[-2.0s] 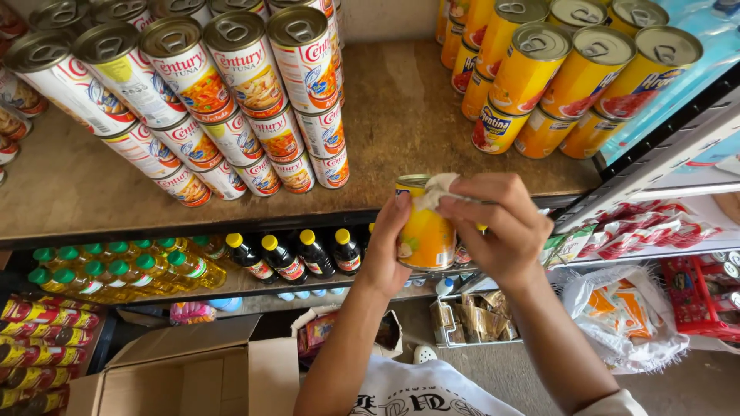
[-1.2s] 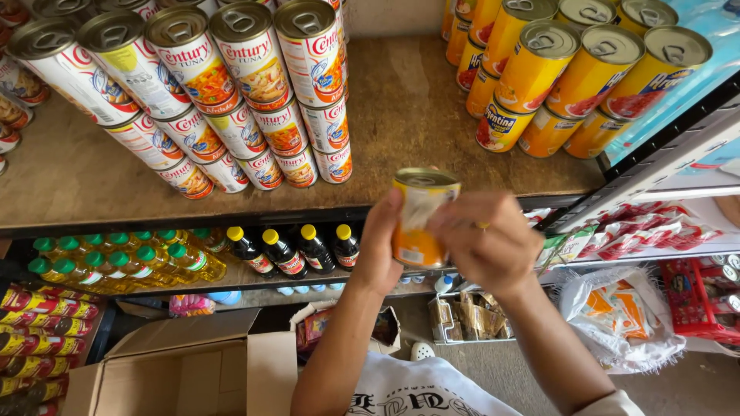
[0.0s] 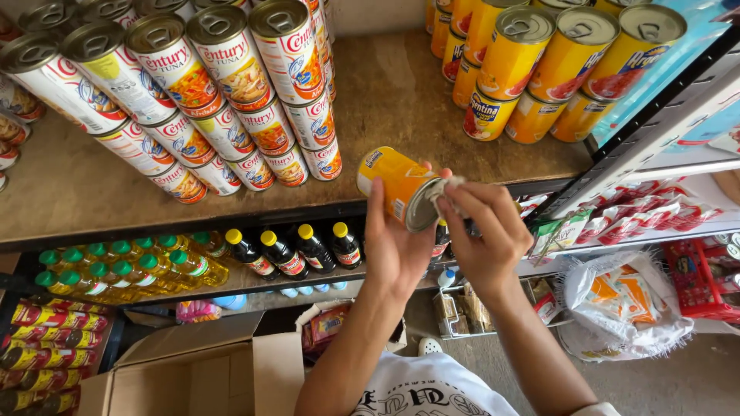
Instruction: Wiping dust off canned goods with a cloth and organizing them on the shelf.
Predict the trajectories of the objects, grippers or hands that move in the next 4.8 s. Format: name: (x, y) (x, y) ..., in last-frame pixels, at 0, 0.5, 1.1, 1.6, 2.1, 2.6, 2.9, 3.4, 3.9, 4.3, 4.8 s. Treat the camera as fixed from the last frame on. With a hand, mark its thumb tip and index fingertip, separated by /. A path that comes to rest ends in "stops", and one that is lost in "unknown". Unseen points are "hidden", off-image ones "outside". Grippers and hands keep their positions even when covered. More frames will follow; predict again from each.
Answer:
yellow Argentina can: (399, 187) (412, 189) (401, 193) (400, 179) (397, 177) (415, 189) (410, 193) (421, 201) (426, 205) (422, 189) (417, 183)
small off-white cloth: (451, 190) (437, 192) (426, 192) (396, 209) (407, 218) (448, 191) (431, 199) (428, 198) (428, 189) (405, 210) (438, 180)
left hand: (377, 179)/(403, 169) (380, 179)/(430, 175) (372, 181)/(421, 177) (367, 168)/(417, 165) (378, 162)/(410, 162) (439, 206)/(405, 153) (423, 191)/(399, 156) (438, 203)/(419, 164) (442, 215)/(428, 166) (433, 204)/(418, 163) (434, 189)/(410, 149)
right hand: (441, 196)/(444, 195) (438, 208)/(430, 215) (434, 206)/(424, 213) (410, 221)/(401, 226) (424, 224)/(413, 228) (464, 199)/(456, 197) (441, 204)/(433, 201) (430, 194)/(419, 197) (436, 189)/(425, 189) (422, 213)/(413, 222) (442, 183)/(437, 183)

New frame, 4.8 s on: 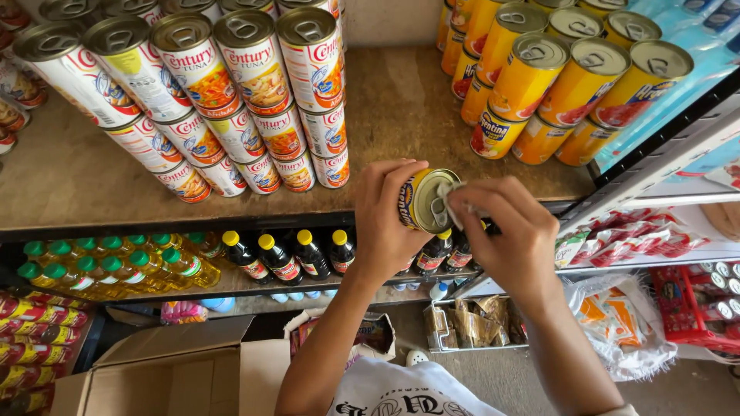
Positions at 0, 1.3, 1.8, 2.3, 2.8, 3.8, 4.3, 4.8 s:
yellow Argentina can: (428, 200) (437, 202) (446, 208) (429, 144) (448, 54) outside outside outside
small off-white cloth: (451, 199) (425, 217) (462, 188) (514, 180) (487, 164) (499, 164) stops
left hand: (443, 207)/(424, 166) (444, 219)/(433, 176) (459, 215)/(450, 172) (462, 167)/(406, 123) (473, 71)/(425, 34) outside outside outside
right hand: (454, 202)/(449, 202) (441, 223)/(429, 228) (464, 190)/(457, 190) (509, 179)/(512, 177) (485, 163)/(485, 159) (501, 162)/(498, 161) (494, 166)/(496, 162) (502, 167)/(497, 163)

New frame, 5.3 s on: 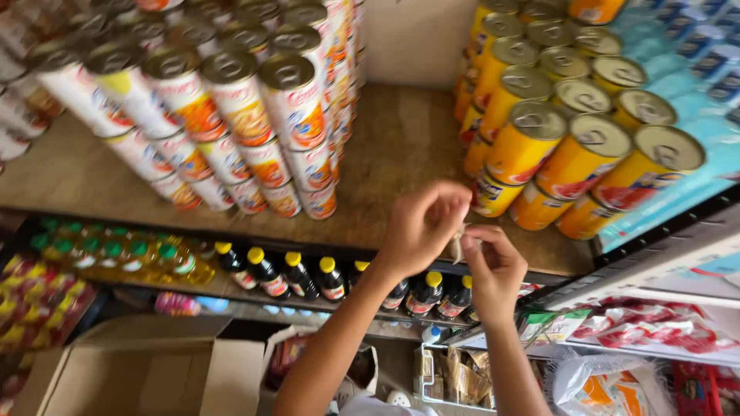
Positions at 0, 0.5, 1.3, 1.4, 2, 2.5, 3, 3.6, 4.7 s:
yellow Argentina can: hidden outside outside outside (182, 415) (181, 388) (169, 323) (347, 272) (376, 283)
small off-white cloth: (458, 243) (312, 288) (192, 365) (194, 371) (223, 372) (199, 356) (191, 310) (324, 303) (387, 288)
left hand: (465, 202)/(468, 189) (309, 304)/(297, 286) (182, 413)/(176, 406) outside/(185, 415) outside (189, 398)/(170, 387) (129, 331)/(154, 296) (335, 273)/(335, 244) (356, 265)/(383, 245)
right hand: (463, 238)/(462, 233) (323, 283)/(316, 265) (194, 364)/(189, 360) (194, 370)/(191, 366) (224, 371)/(225, 367) (201, 356)/(200, 351) (196, 318)/(191, 308) (338, 308)/(323, 307) (396, 313)/(385, 303)

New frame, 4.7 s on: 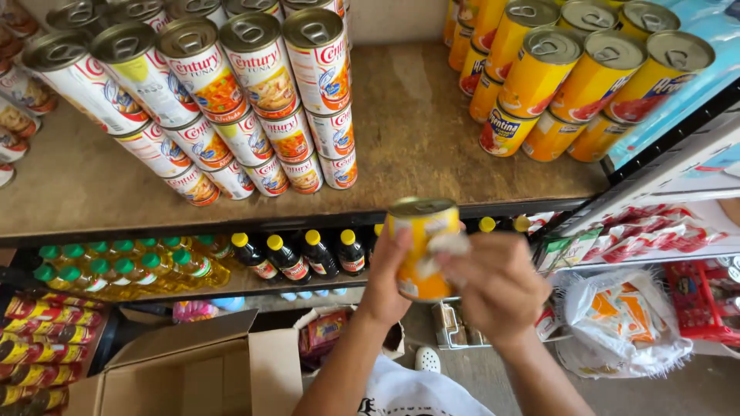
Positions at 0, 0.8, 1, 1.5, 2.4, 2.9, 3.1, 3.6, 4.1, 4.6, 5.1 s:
yellow Argentina can: (423, 248) (422, 229) (438, 240) (443, 238) (421, 225) (433, 228) (433, 229) (436, 232) (443, 241) (433, 230) (436, 238)
small off-white cloth: (444, 250) (422, 250) (463, 222) (465, 211) (419, 266) (446, 228) (430, 239) (431, 255) (471, 215) (434, 245) (456, 225)
left hand: (405, 235)/(421, 212) (413, 224)/(426, 208) (434, 230)/(439, 203) (408, 213)/(444, 205) (406, 219)/(416, 189) (424, 209)/(422, 189) (416, 207)/(435, 187) (418, 211)/(427, 199) (432, 214)/(451, 211) (414, 216)/(423, 203) (421, 220)/(421, 204)
right hand: (458, 270)/(445, 263) (445, 266)/(426, 261) (472, 236)/(463, 236) (469, 228)/(459, 225) (434, 270)/(423, 273) (455, 238)/(444, 238) (446, 250)/(435, 249) (453, 260)/(436, 258) (472, 232)/(464, 233) (450, 250)/(438, 252) (461, 243)/(448, 242)

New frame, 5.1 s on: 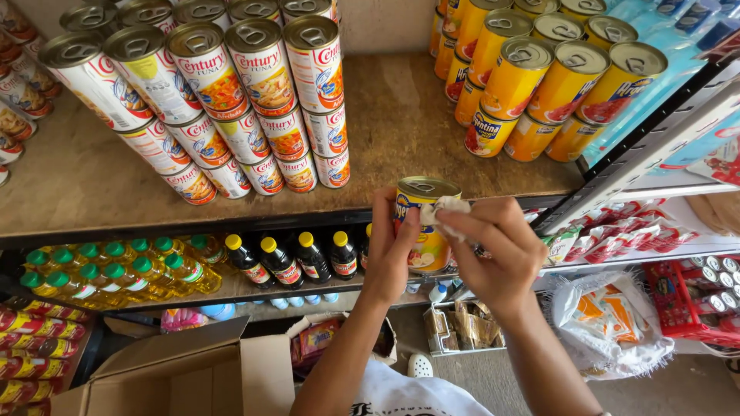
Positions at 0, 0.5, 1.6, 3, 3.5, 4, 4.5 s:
yellow Argentina can: (425, 225) (420, 217) (425, 232) (433, 241) (429, 228) (424, 224) (418, 217)
small off-white cloth: (444, 213) (419, 239) (439, 243) (442, 211) (444, 223) (438, 217) (431, 224)
left hand: (412, 211)/(411, 197) (389, 195)/(431, 200) (401, 209)/(440, 207) (458, 234)/(440, 195) (449, 222)/(431, 189) (445, 215)/(426, 182) (430, 213)/(418, 179)
right hand: (449, 229)/(437, 228) (438, 243)/(426, 247) (439, 257)/(437, 254) (451, 223)/(439, 224) (447, 221)/(444, 223) (446, 212)/(442, 211) (447, 225)/(437, 223)

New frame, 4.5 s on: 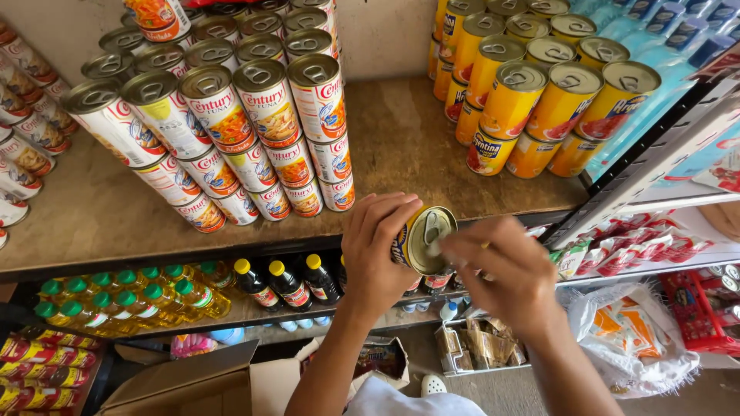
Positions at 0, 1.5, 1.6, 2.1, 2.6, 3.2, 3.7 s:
yellow Argentina can: (424, 240) (422, 223) (422, 213) (432, 223) (432, 224) (432, 238) (432, 245)
small off-white cloth: (437, 247) (497, 217) (468, 221) (466, 225) (428, 250) (439, 278) (504, 249)
left hand: (436, 235)/(422, 204) (420, 211)/(420, 195) (402, 192)/(429, 198) (409, 200)/(444, 208) (402, 207)/(447, 210) (397, 215)/(453, 228) (443, 241)/(429, 222)
right hand: (453, 248)/(443, 247) (494, 228)/(503, 221) (470, 235)/(477, 229) (472, 234)/(460, 239) (447, 256)/(433, 261) (457, 279)/(442, 285) (520, 268)/(492, 256)

